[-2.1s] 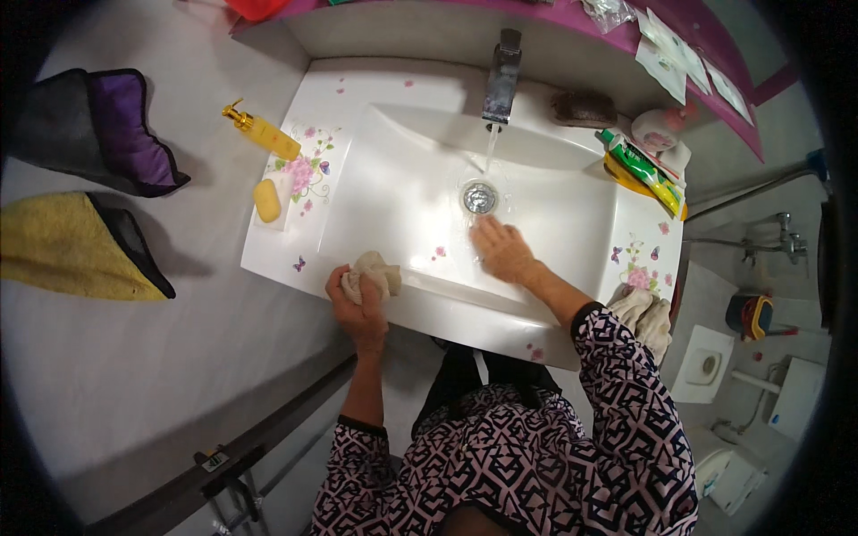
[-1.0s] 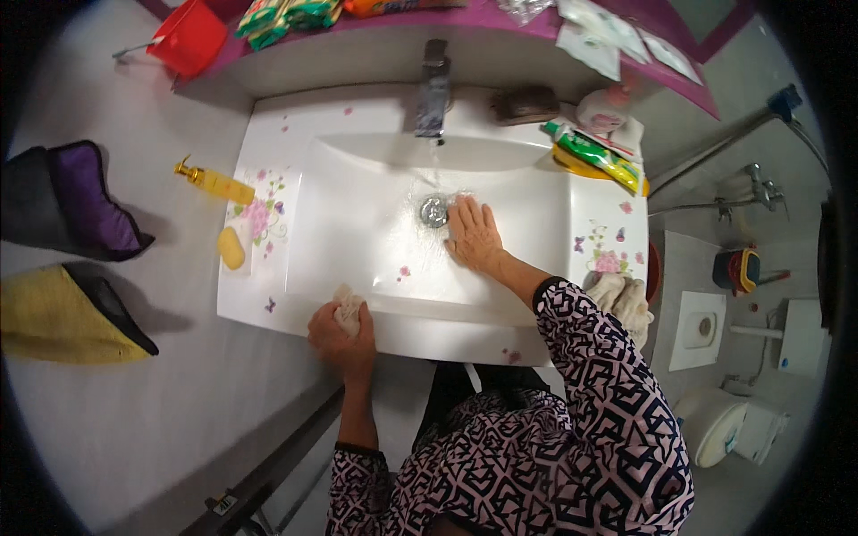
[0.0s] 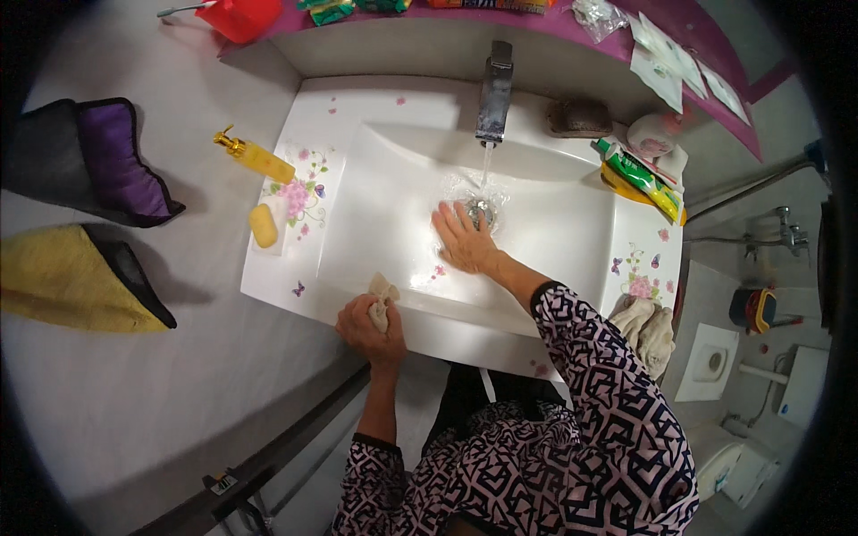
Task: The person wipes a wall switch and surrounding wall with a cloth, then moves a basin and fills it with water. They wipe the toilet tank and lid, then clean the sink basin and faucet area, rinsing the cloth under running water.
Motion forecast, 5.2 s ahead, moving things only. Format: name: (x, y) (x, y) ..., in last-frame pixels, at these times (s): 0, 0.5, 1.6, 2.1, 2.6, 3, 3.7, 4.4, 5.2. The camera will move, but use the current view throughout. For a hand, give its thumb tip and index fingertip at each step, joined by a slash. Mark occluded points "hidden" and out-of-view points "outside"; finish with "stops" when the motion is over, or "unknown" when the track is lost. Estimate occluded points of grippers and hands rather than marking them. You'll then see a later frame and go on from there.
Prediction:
small beige cloth: (382, 300) (381, 295) (382, 300) (381, 303) (379, 297) (356, 306) (387, 294) (472, 223) (431, 247)
left hand: (388, 304)/(375, 300) (390, 297)/(373, 292) (389, 306)/(374, 301) (390, 305)/(375, 301) (390, 300)/(372, 294) (354, 301)/(338, 296) (387, 289)/(366, 275) (425, 249)/(408, 236) (423, 232)/(446, 227)
right hand: (444, 254)/(439, 216) (497, 265)/(491, 231) (432, 211)/(439, 177) (376, 256)/(366, 221) (473, 294)/(453, 266) (508, 265)/(506, 233) (437, 288)/(427, 260) (513, 194)/(520, 179) (429, 252)/(433, 247)

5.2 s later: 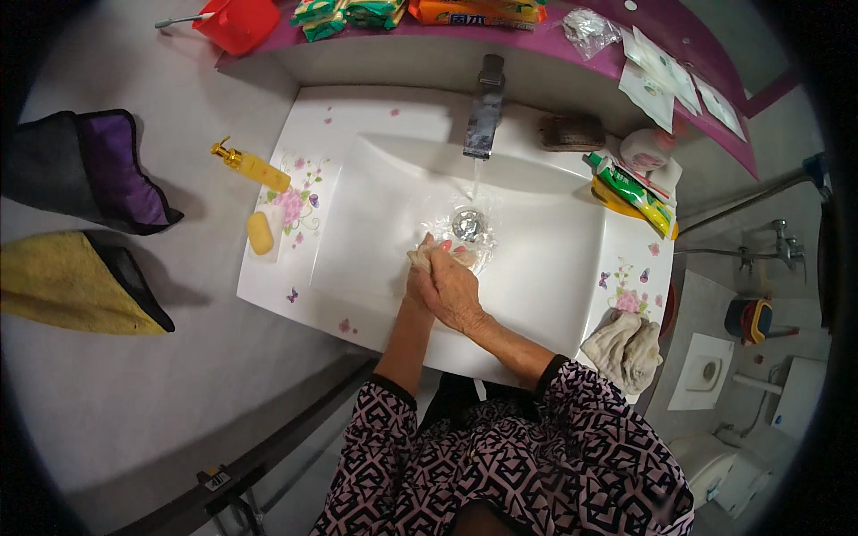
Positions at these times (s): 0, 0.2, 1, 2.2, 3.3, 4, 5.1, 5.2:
small beige cloth: (426, 257) (446, 233) (428, 259) (445, 258) (433, 254) (433, 254) (422, 275) (423, 278)
left hand: (420, 241)/(443, 236) (445, 224)/(463, 225) (417, 241)/(436, 252) (431, 230)/(448, 242) (429, 238)/(443, 238) (431, 231)/(459, 235) (419, 262)/(419, 257) (419, 261)/(418, 258)
right hand: (423, 263)/(427, 257) (450, 233)/(454, 231) (406, 280)/(414, 262) (439, 227)/(450, 223) (432, 239)/(439, 236) (400, 286)/(408, 281) (462, 259)/(460, 237) (467, 260)/(466, 232)

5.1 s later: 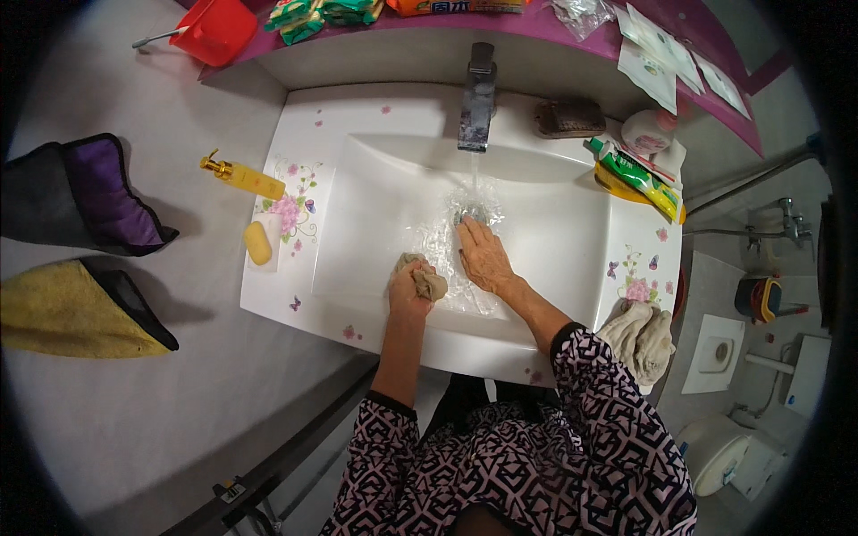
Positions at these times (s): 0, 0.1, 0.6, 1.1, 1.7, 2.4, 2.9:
small beige cloth: (422, 276) (423, 278) (425, 277) (429, 276) (432, 276) (444, 273) (453, 274)
left hand: (418, 262)/(418, 258) (418, 262)/(417, 258) (422, 263)/(421, 258) (427, 260)/(425, 257) (428, 259)/(425, 257) (409, 244)/(445, 247) (468, 280)/(473, 271)
right hand: (462, 256)/(458, 233) (467, 256)/(464, 228) (459, 263)/(463, 231) (482, 233)/(478, 196) (506, 131)/(478, 86) (471, 246)/(478, 217) (443, 249)/(431, 243)

